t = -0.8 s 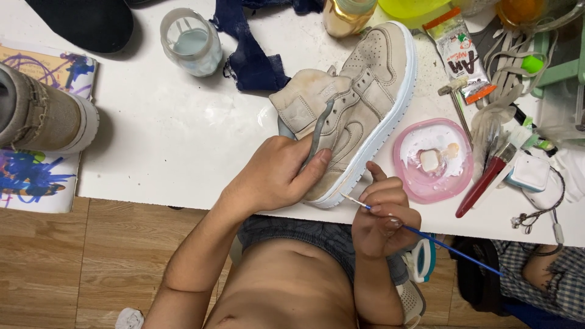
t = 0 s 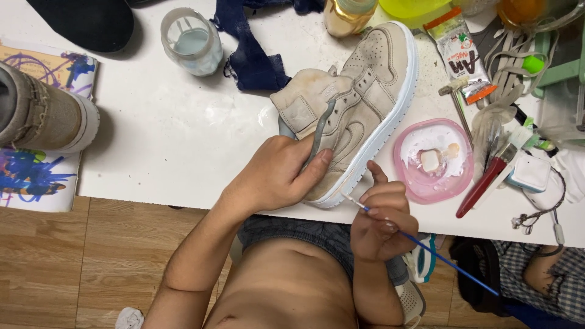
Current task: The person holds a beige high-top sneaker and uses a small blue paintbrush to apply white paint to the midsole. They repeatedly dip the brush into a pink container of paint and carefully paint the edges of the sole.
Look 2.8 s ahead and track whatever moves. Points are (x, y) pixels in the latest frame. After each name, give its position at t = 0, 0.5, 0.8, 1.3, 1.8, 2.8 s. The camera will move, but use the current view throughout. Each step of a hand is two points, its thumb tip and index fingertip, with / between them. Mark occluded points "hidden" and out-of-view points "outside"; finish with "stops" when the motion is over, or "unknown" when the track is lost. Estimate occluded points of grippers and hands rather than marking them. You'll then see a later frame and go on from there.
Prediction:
small blue paintbrush: (420, 243) (428, 226) stops
right hand: (394, 229)/(369, 217) (411, 210)/(390, 203) (411, 209)/(390, 201) (412, 209)/(391, 200) (410, 208)/(388, 203) (401, 209)/(386, 203)

